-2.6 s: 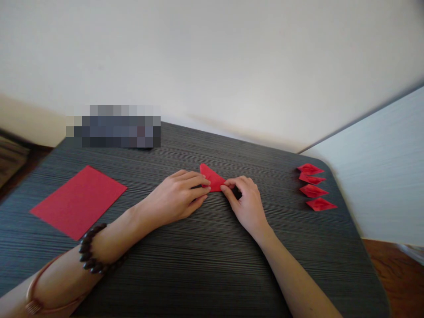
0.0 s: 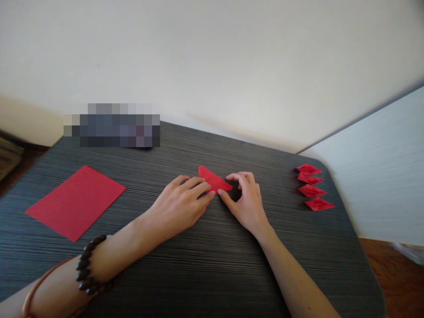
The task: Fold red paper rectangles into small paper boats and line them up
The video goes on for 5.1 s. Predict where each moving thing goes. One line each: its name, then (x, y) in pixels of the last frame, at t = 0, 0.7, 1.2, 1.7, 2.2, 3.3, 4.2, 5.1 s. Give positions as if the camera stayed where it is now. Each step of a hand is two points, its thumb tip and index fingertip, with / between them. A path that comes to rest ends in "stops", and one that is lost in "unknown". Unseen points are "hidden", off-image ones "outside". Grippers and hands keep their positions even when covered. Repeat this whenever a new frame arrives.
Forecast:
partly folded red paper: (213, 181) (213, 181) (215, 182) (216, 182) (216, 182) (214, 183) (215, 186) (212, 199)
left hand: (207, 202)/(216, 196) (208, 201)/(215, 196) (210, 206)/(220, 196) (208, 204)/(218, 198) (208, 204)/(217, 199) (209, 201)/(220, 198) (207, 189)/(212, 175) (207, 195)/(202, 191)
right hand: (222, 191)/(228, 180) (232, 189)/(230, 175) (230, 188)/(229, 177) (229, 188)/(229, 176) (229, 189)/(228, 176) (225, 189)/(225, 175) (220, 194)/(221, 174) (219, 194)/(215, 193)

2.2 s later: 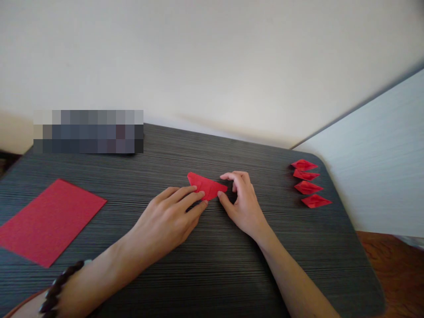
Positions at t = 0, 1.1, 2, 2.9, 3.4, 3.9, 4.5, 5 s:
partly folded red paper: (207, 187) (204, 188) (205, 192) (203, 206) stops
left hand: (198, 212)/(208, 206) (199, 209)/(211, 204) (197, 196)/(202, 179) (197, 202)/(192, 198) (194, 207)/(188, 202) (192, 200)/(185, 198) (193, 201)/(195, 194) (192, 202)/(200, 198)
right hand: (221, 193)/(220, 179) (217, 193)/(216, 179) (211, 199)/(211, 179) (210, 200)/(206, 199) (207, 206)/(208, 200) (209, 200)/(210, 199) (210, 200)/(208, 197) (215, 199)/(205, 198)

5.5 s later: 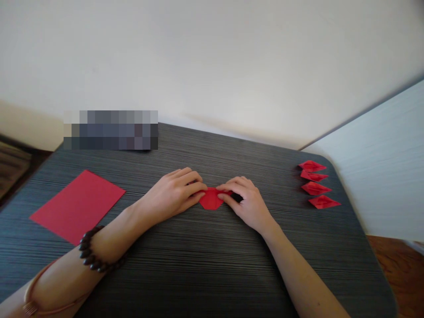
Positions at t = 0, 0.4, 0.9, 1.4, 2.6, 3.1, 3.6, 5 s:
left hand: (203, 194)/(207, 191) (203, 195)/(208, 194) (205, 200)/(202, 201) (208, 201)/(205, 200) (206, 189)/(205, 192) (196, 186)/(198, 172) (205, 189)/(205, 170) (207, 189)/(205, 169)
right hand: (219, 196)/(216, 190) (223, 193)/(216, 191) (225, 200)/(216, 196) (218, 190)/(219, 187) (222, 192)/(221, 182) (223, 192)/(221, 182) (222, 192)/(220, 182) (229, 187)/(222, 174)

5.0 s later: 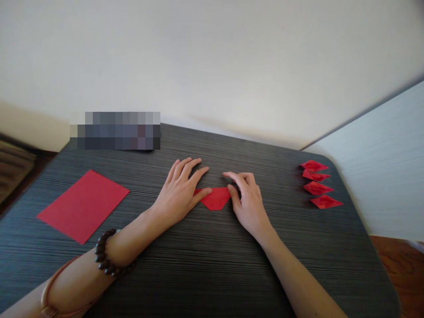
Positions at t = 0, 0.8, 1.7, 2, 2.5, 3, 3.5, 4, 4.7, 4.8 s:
partly folded red paper: (215, 197) (208, 197) (210, 190) (211, 189) (211, 191) (212, 190) (212, 190) (215, 188) (218, 191) (217, 192)
left hand: (210, 189)/(208, 169) (203, 185)/(206, 169) (206, 193)/(211, 176) (206, 191)/(211, 176) (205, 189)/(214, 182) (206, 186)/(212, 179) (207, 184)/(204, 186) (209, 188)/(207, 184) (210, 193)/(213, 184) (209, 194)/(214, 188)
right hand: (232, 187)/(224, 174) (226, 189)/(219, 177) (219, 195)/(220, 181) (221, 193)/(221, 177) (222, 193)/(219, 184) (228, 186)/(222, 186) (229, 187)/(223, 185) (225, 190)/(227, 176) (225, 196)/(224, 181) (224, 197)/(223, 185)

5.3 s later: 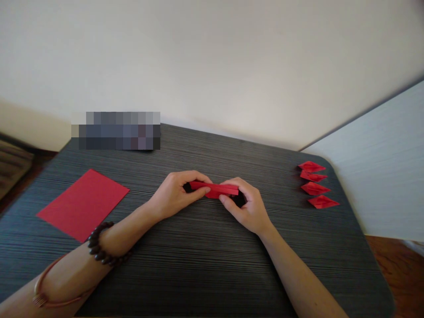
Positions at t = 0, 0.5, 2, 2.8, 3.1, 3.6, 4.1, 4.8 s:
left hand: (207, 189)/(212, 187) (203, 190)/(210, 190) (206, 185)/(202, 183) (207, 188)/(204, 187) (208, 189)/(205, 187) (209, 190)/(213, 187) stops
right hand: (221, 196)/(219, 188) (224, 193)/(217, 192) (231, 190)/(224, 184) (235, 189)/(220, 181) (236, 191)/(220, 181) (237, 192)/(221, 181) (238, 193)/(218, 181) (241, 191)/(222, 179)

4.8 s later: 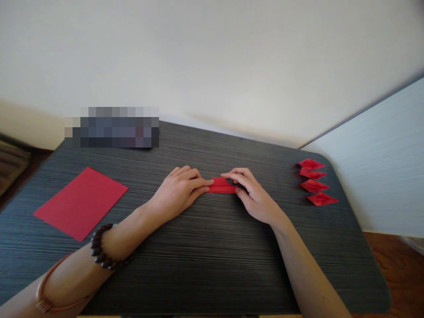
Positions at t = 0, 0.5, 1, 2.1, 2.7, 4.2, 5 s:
partly folded red paper: (219, 185) (217, 182) (215, 183) (215, 182) (213, 182) (212, 182) (210, 184)
left hand: (208, 188)/(213, 184) (205, 186)/(211, 180) (202, 183)/(210, 177) (205, 186)/(210, 182) (202, 180)/(207, 174) (197, 179)/(205, 176) (212, 186)/(207, 170)
right hand: (241, 189)/(222, 176) (236, 187)/(233, 185) (233, 192)/(231, 193) (234, 186)/(233, 188) (235, 185)/(231, 180) (236, 185)/(227, 165) (231, 185)/(227, 168)

